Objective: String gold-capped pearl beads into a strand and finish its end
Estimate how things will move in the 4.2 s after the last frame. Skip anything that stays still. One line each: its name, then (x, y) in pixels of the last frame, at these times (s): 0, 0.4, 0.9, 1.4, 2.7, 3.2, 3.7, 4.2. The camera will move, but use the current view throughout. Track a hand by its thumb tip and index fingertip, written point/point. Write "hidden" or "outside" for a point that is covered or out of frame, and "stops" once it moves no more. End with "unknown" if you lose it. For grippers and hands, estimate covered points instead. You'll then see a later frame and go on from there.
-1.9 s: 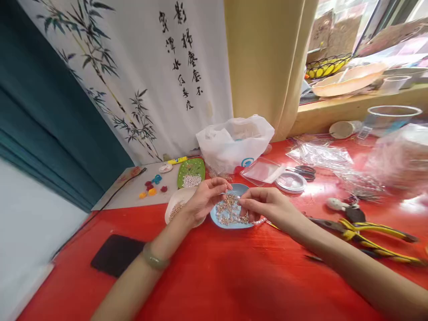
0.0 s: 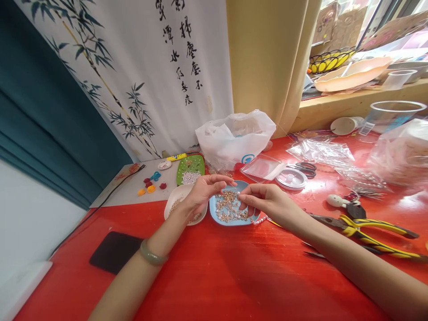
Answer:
pearl and gold bead strand: (259, 220) (263, 218) (264, 220) (264, 223) (257, 229) stops
left hand: (228, 184)/(232, 183) (220, 189)/(223, 189) (215, 194)/(221, 196) (220, 196)/(223, 199) (232, 187)/(233, 186) stops
right hand: (238, 196)/(241, 205) (242, 189)/(241, 197) (241, 190)/(241, 195) (238, 194)/(238, 199) (235, 202)/(239, 211) stops

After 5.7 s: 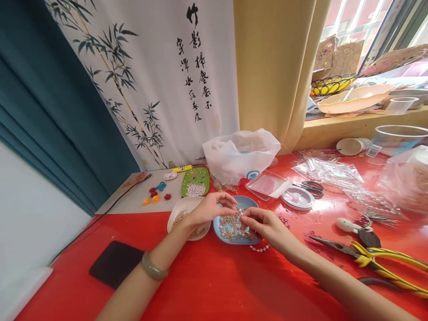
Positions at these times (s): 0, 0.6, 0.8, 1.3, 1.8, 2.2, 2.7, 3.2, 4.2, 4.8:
left hand: (238, 213)/(238, 205) (224, 211)/(224, 213) (224, 210)/(224, 214) (234, 203)/(233, 203) (239, 205)/(238, 203) (238, 203)/(239, 202) (238, 204)/(238, 202) (238, 207)/(238, 204) (238, 209)/(240, 208) (237, 203)/(239, 206)
right hand: (241, 217)/(244, 227) (244, 211)/(245, 219) (243, 211)/(244, 219) (242, 217)/(244, 226) (241, 221)/(243, 231) (241, 221)/(243, 231) (241, 220)/(243, 229) (241, 220)/(243, 229) (241, 219)/(244, 228) (244, 215)/(238, 210)

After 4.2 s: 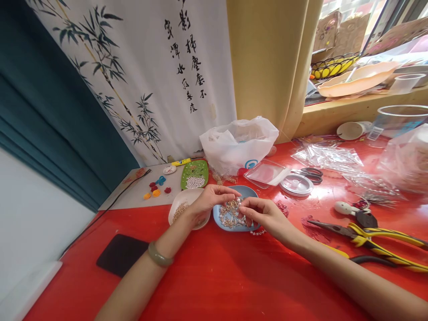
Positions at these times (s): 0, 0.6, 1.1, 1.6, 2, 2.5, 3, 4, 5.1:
pearl and gold bead strand: (258, 233) (262, 230) (265, 219) (262, 216) (253, 227) (231, 190) (235, 184) (231, 197) (239, 195)
left hand: (236, 198)/(239, 196) (235, 191)/(237, 194) (235, 184)/(237, 186) (257, 209)/(255, 208) (252, 206)/(249, 208) (219, 172)/(215, 175) (216, 173)/(211, 175) (224, 177)/(222, 179) (229, 180)/(219, 172)
right hand: (240, 207)/(243, 216) (243, 203)/(237, 199) (245, 202)/(247, 209) (249, 201)/(245, 204) (254, 190)/(254, 200) (244, 195)/(238, 208) (252, 186)/(246, 198) (249, 190)/(245, 198) (248, 204)/(246, 214)

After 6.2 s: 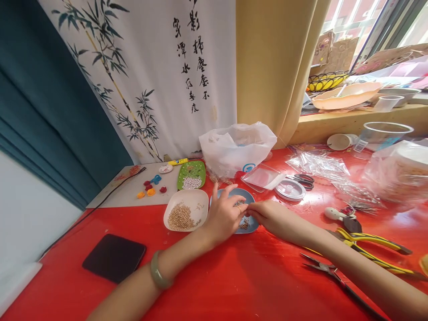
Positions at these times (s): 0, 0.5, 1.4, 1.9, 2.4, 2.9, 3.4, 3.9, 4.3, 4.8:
pearl and gold bead strand: (258, 214) (270, 220) (272, 212) (273, 212) (268, 208) hidden hidden hidden hidden hidden
left hand: (244, 210)/(253, 210) (236, 211)/(240, 213) (229, 201)/(235, 201) (235, 205)/(238, 202) (234, 193)/(234, 192) (235, 197)/(237, 197) (233, 201)/(234, 203) (222, 202)/(228, 205) (216, 207)/(220, 210) (218, 208)/(219, 210)
right hand: (252, 212)/(247, 222) (266, 207)/(271, 219) (273, 200)/(272, 210) (269, 198)/(267, 209) (264, 194)/(258, 201) (242, 202)/(237, 201) (245, 208)/(243, 214) (248, 206)/(245, 210) stops

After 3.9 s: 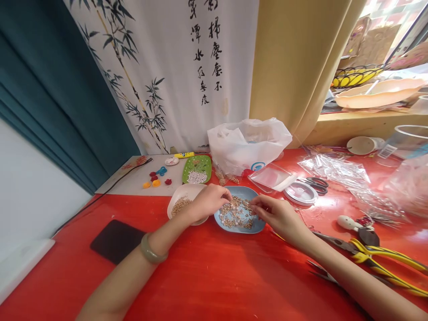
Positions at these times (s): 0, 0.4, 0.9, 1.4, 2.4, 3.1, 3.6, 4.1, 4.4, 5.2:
left hand: (228, 200)/(233, 203) (221, 204)/(225, 207) (222, 205)/(224, 208) (217, 189)/(219, 190) (265, 184)/(269, 187) (234, 186)/(244, 185) unknown
right hand: (254, 207)/(252, 211) (256, 204)/(253, 207) (256, 206)/(254, 209) (255, 205)/(253, 209) (252, 217)/(247, 221) (255, 213)/(250, 216) (257, 203)/(254, 207) (261, 186)/(261, 193) (249, 187)/(248, 193) (252, 187)/(250, 191)

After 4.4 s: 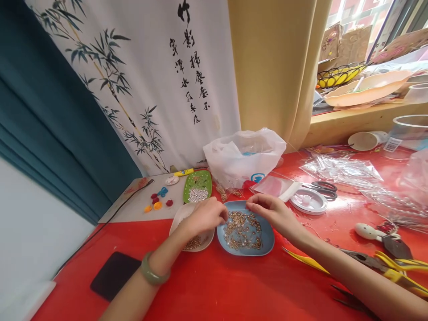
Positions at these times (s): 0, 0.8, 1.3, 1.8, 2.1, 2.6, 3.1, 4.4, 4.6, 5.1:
left hand: (222, 220)/(226, 222) (223, 217)/(229, 218) (241, 226)/(242, 222) (239, 208)/(240, 207) (237, 207)/(238, 203) (237, 207)/(237, 203) (236, 208)/(235, 204) (235, 225)/(238, 225) (226, 219)/(235, 222) (227, 223)/(232, 225)
right hand: (248, 203)/(249, 209) (252, 202)/(251, 206) (252, 204)/(250, 209) (248, 213)/(251, 220) (249, 217)/(253, 224) (252, 222)/(254, 227) (250, 219)/(254, 227) (248, 210)/(250, 217) stops

